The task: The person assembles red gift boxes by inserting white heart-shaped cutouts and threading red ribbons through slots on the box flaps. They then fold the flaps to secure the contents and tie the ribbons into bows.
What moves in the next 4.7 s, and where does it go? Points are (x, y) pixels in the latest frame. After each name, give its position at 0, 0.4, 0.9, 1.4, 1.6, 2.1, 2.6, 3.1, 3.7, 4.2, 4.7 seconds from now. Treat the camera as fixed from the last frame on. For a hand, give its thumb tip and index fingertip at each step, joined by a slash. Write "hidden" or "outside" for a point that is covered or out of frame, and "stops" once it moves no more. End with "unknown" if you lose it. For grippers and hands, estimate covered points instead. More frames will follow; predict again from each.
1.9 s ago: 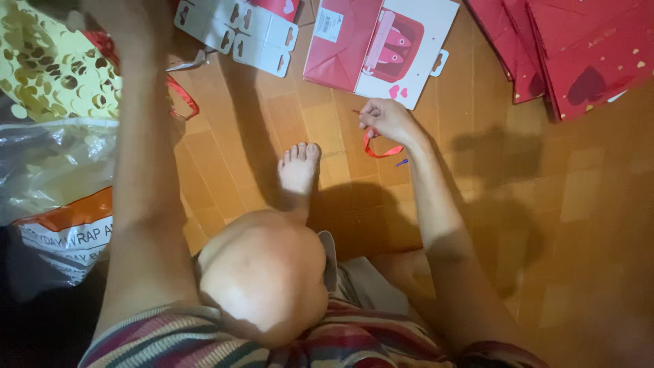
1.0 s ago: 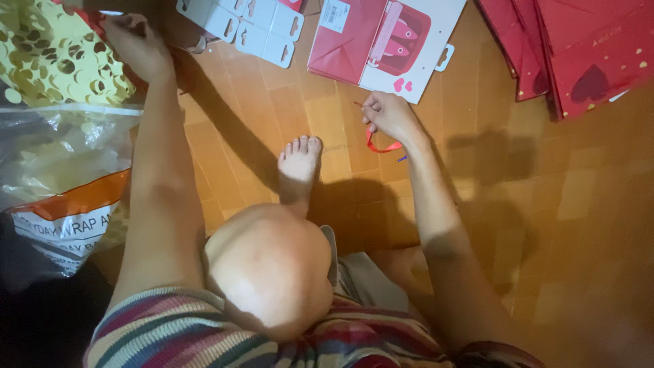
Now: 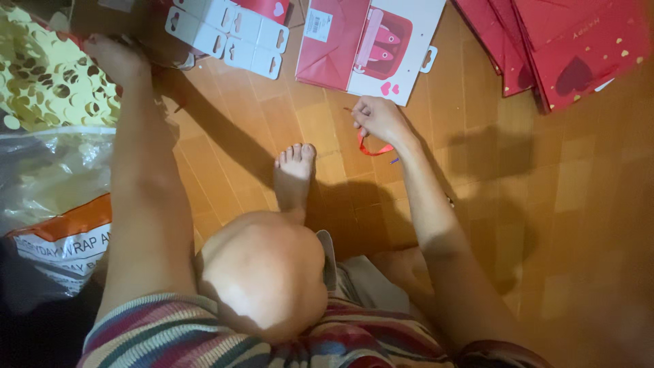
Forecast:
red ribbon: (369, 151) (368, 152) (371, 143) (374, 132) stops
white ribbon: (186, 63) (197, 71) (328, 87) (358, 99) (365, 112) (426, 106) (412, 106) (418, 106) (409, 104) (406, 89) (408, 84)
red gift tag with heart: (266, 7) (266, 7) (266, 7) (266, 7) (266, 7) (285, 6) (306, 14) (396, 67) (387, 69) stops
left hand: (124, 36)/(102, 30) (183, 68)/(168, 75) (328, 77)/(323, 79) (355, 105)/(348, 104) (351, 116)/(346, 105) (270, 9)/outside outside (385, 62)/(389, 54) (376, 62)/(381, 56) (372, 69)/(387, 60) (370, 68)/(387, 60)
right hand: (354, 113)/(358, 117) (352, 118)/(355, 119) (342, 114)/(341, 104) (384, 69)/(369, 62) (400, 63)/(383, 55) (477, 50)/(478, 50) (437, 58)/(433, 62) (430, 57)/(424, 60) (420, 61)/(415, 57) (405, 74)/(401, 68) (404, 73)/(401, 68)

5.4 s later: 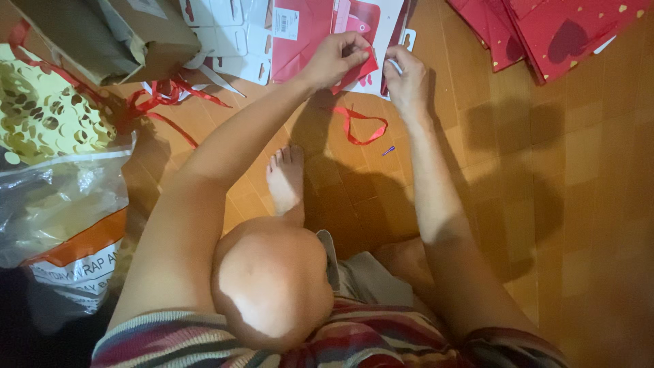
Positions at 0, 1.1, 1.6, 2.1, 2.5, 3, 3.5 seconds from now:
white ribbon: (392, 67) hidden (374, 47) (369, 51) (366, 55) (368, 58) (368, 64)
red gift tag with heart: (360, 68) (373, 69) (359, 80) (360, 79) (353, 75) stops
left hand: (364, 56)/(365, 55) (375, 60)/(371, 55) (360, 25)/(359, 26) unknown
right hand: (387, 65)/(387, 57) (386, 64)/(397, 42) (379, 65)/(383, 58) (378, 65)/(385, 54) (395, 50)/(404, 32) (392, 44)/(396, 12) (396, 36)/(395, 31)

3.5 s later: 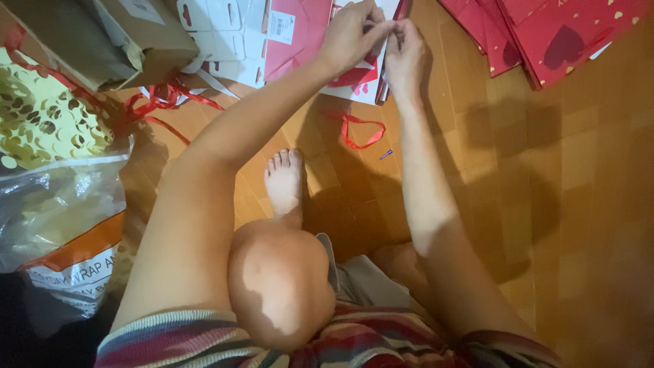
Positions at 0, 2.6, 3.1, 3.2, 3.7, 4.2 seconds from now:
white ribbon: (366, 64) hidden hidden hidden (597, 7) (553, 63)
red gift tag with heart: (349, 77) hidden (339, 15) (353, 27) outside (533, 53)
pink and white toaster-print gift bag: (331, 45) hidden (365, 45) (365, 48) (562, 9) (535, 33)
right hand: (394, 37)/(392, 31) (410, 47)/outside (410, 59)/(406, 51) (428, 52)/(423, 44) (609, 28)/(611, 16) (577, 55)/(567, 54)

